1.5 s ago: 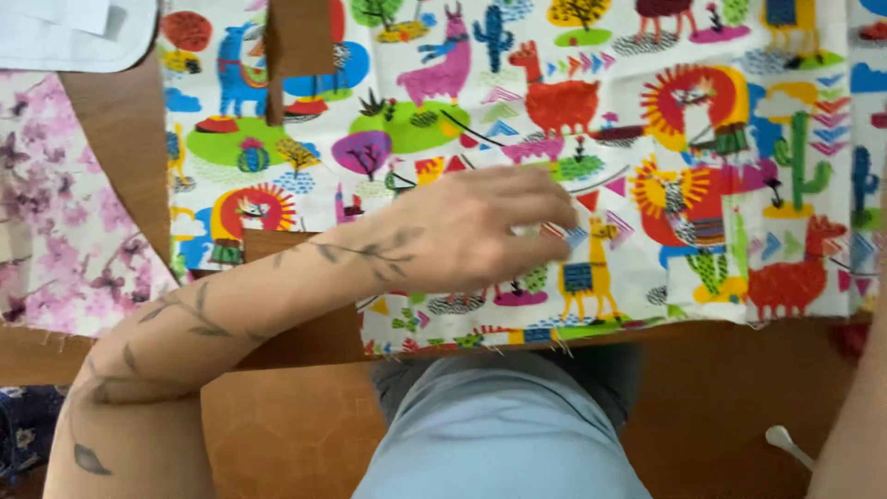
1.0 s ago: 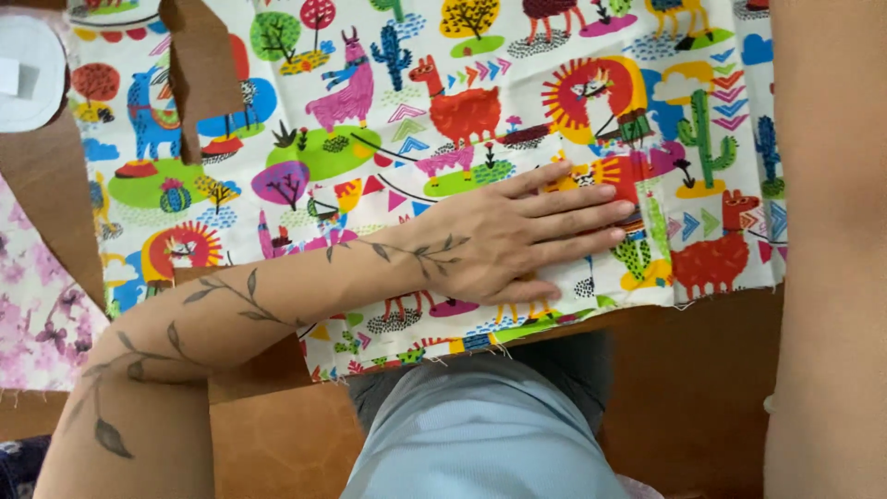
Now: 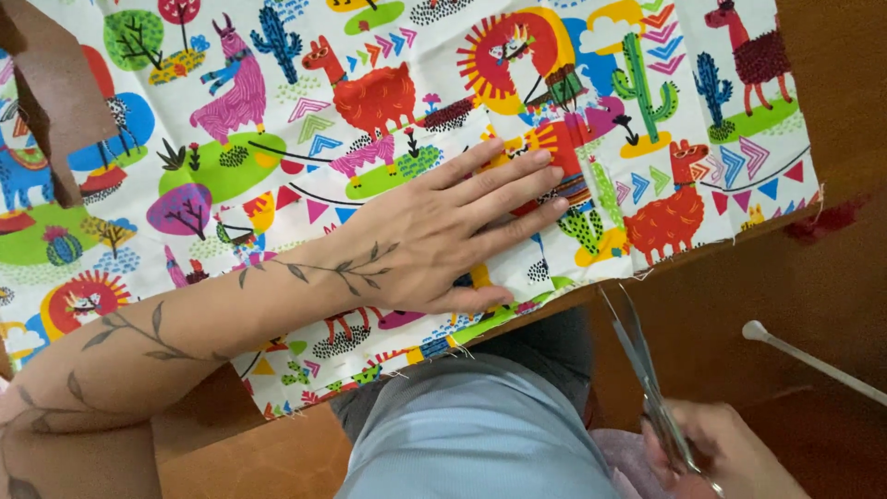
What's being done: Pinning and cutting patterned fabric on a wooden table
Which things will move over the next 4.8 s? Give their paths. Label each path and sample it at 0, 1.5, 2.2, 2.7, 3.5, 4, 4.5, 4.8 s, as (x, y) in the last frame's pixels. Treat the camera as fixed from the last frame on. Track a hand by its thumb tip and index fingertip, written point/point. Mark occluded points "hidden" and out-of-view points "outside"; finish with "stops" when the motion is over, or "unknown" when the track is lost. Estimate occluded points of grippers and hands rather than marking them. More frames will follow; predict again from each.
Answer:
metal scissors: (654, 402) (630, 321) (625, 299) (622, 294) (617, 276) (615, 272) (690, 278) (687, 207)
large llama-print fabric: (430, 125) (430, 125) (430, 125) (430, 125) (430, 125) (430, 125) (430, 125) (418, 108)
left hand: (514, 304)/(566, 205) (520, 292)/(564, 194) (518, 299)/(563, 197) (518, 304)/(564, 197) (513, 321)/(561, 196) (511, 324)/(558, 199) (513, 327)/(534, 187) (511, 342)/(524, 198)
right hand: (652, 472)/(668, 468) (613, 388)/(646, 384) (636, 371)/(635, 365) (593, 357)/(633, 372) (601, 344)/(625, 344) (585, 343)/(658, 347) (734, 339)/(737, 354) (725, 280)/(745, 269)

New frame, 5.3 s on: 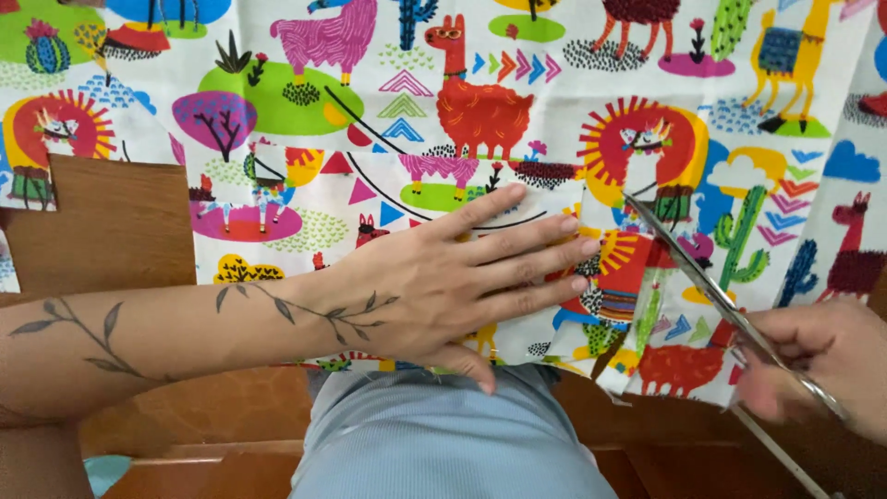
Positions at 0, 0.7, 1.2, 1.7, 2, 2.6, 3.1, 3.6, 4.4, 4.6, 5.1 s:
metal scissors: (729, 308) (722, 262) (757, 241) (764, 221) (770, 211) (743, 204) (732, 198) (712, 193) (688, 187) (682, 185) (659, 181)
large llama-print fabric: (534, 118) (531, 101) (524, 85) (523, 78) (520, 73) (509, 71) (490, 66) stops
pinned llama-print fabric rectangle: (395, 256) (382, 248) (376, 245) (373, 240) (372, 237) (361, 240) (347, 245) (352, 254) (352, 255) (353, 258) (365, 260)
left hand: (503, 407)/(588, 281) (503, 399)/(585, 278) (491, 365)/(552, 241) (486, 360)/(548, 238) (490, 362)/(550, 236) (482, 368)/(547, 245) (490, 378)/(491, 212) (484, 340)/(442, 193) (466, 345)/(409, 197) (464, 344)/(400, 199) (463, 345)/(393, 216)
right hand: (733, 400)/(740, 372) (731, 351)/(787, 331) (784, 338)/(838, 286) (816, 317)/(840, 245) (830, 304)/(780, 248) (807, 304)/(818, 223) (783, 279)/(813, 211) (782, 287)/(800, 208) (736, 287)/(763, 196) (731, 273)/(757, 195) (710, 266)/(744, 182)

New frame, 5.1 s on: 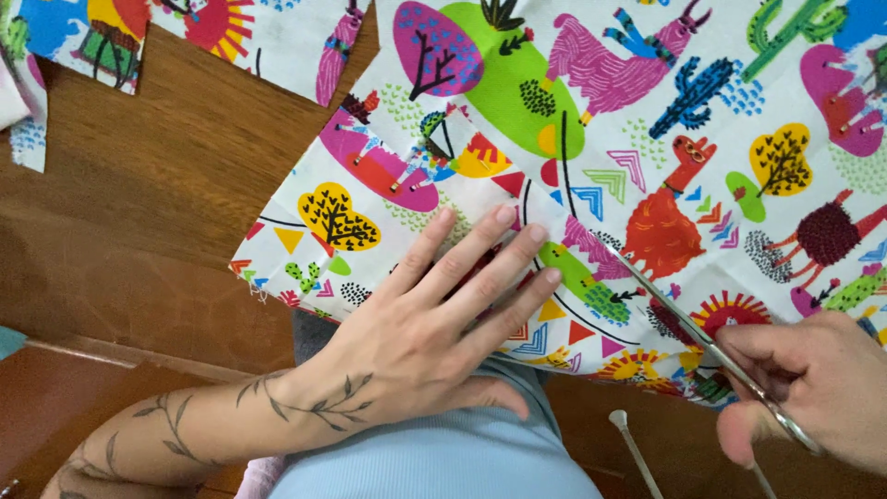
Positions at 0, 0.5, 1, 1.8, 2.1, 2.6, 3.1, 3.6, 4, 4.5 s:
metal scissors: (712, 349) (711, 348) (694, 339) (681, 318) (659, 300) (651, 290) (619, 262) (624, 258) (591, 226) (567, 199)
large llama-print fabric: (714, 194) (680, 160) stops
left hand: (534, 419)/(557, 274) (530, 417)/(552, 271) (531, 426)/(550, 273) (509, 359)/(487, 213) (510, 361)/(481, 207) (508, 366)/(477, 206) (493, 378)/(467, 205) (487, 374)/(452, 196) (488, 382)/(454, 195) (483, 387)/(450, 201)
right hand: (716, 444)/(773, 396) (704, 439)/(754, 412) (677, 423)/(750, 386) (692, 449)/(737, 374) (645, 408)/(701, 362) (630, 386)/(720, 341) (598, 355)/(666, 349) (620, 375)/(680, 330) (573, 323)/(645, 302) (557, 314)/(627, 261)

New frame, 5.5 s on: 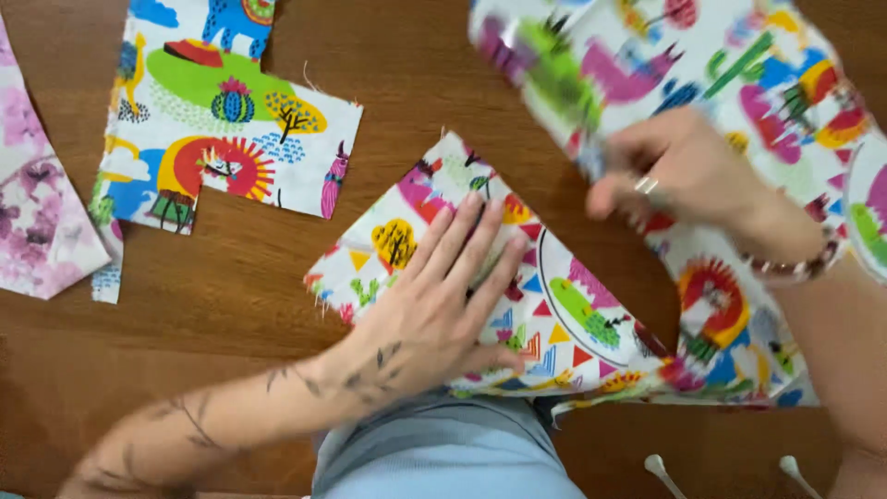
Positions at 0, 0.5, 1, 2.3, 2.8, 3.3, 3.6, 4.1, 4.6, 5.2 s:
metal scissors: (596, 159) hidden hidden outside outside outside outside outside (525, 489) (533, 492)
large llama-print fabric: (741, 139) (723, 295) (713, 374) stops
pinned llama-print fabric rectangle: (492, 284) (585, 256) (569, 268) (472, 284) (475, 308) (466, 299) stops
left hand: (534, 366)/(522, 233) (609, 297)/(650, 163) outside/(556, 402) (524, 356)/(513, 266) outside/(540, 426) outside/(537, 432) outside/(533, 410) outside/(535, 414) outside/(532, 404) outside/(534, 400)

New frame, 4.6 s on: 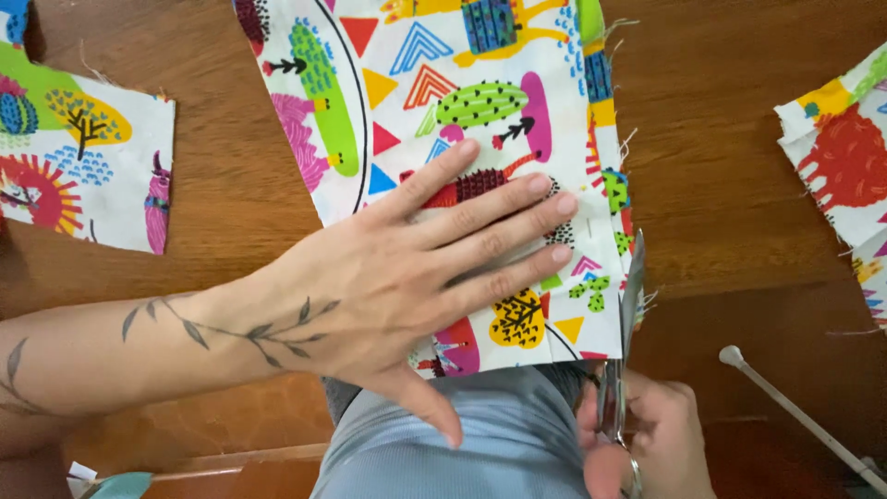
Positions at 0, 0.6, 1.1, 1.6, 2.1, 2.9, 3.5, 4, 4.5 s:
metal scissors: (614, 374) (624, 374) (637, 377) (633, 361) (630, 325) (623, 310) (619, 279) (628, 343) (624, 307)
pinned llama-print fabric rectangle: (457, 166) (457, 166) (457, 166) (450, 165) (436, 144) (422, 96) (413, 61) (445, 112) (451, 133)
left hand: (468, 462)/(572, 247) (467, 441)/(573, 241) (463, 442)/(575, 241) (470, 444)/(561, 239) (460, 457)/(558, 240) (463, 340)/(527, 114) (467, 363)/(526, 98) (485, 405)/(551, 145) (499, 417)/(567, 166)
right hand: (591, 471)/(592, 433) (604, 463)/(609, 450) (607, 467)/(633, 452) (615, 441)/(632, 437) (608, 422)/(630, 403) (601, 396)/(623, 390) (592, 363)/(617, 357) (582, 417)/(614, 417) (606, 411)/(616, 386)

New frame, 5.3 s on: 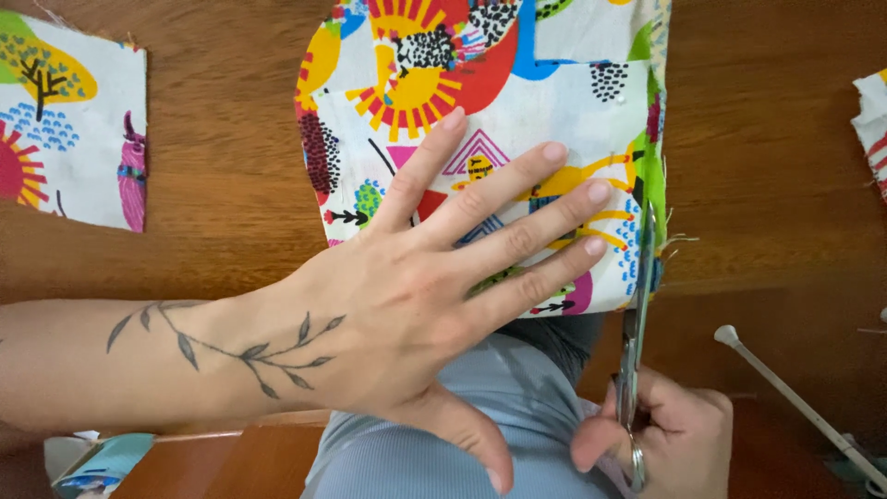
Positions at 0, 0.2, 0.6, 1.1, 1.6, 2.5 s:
metal scissors: (632, 353) (634, 358) (640, 378) (652, 377) (651, 384) (661, 374)
left hand: outside/(608, 238) outside/(604, 235) (532, 488)/(614, 227) (554, 478)/(622, 224) (551, 480)/(629, 223) outside/(637, 227)
right hand: (577, 445)/(611, 430) (577, 450)/(618, 438) (567, 472)/(630, 457) (571, 460)/(641, 451) (586, 470)/(629, 470) (605, 464)/(638, 468)

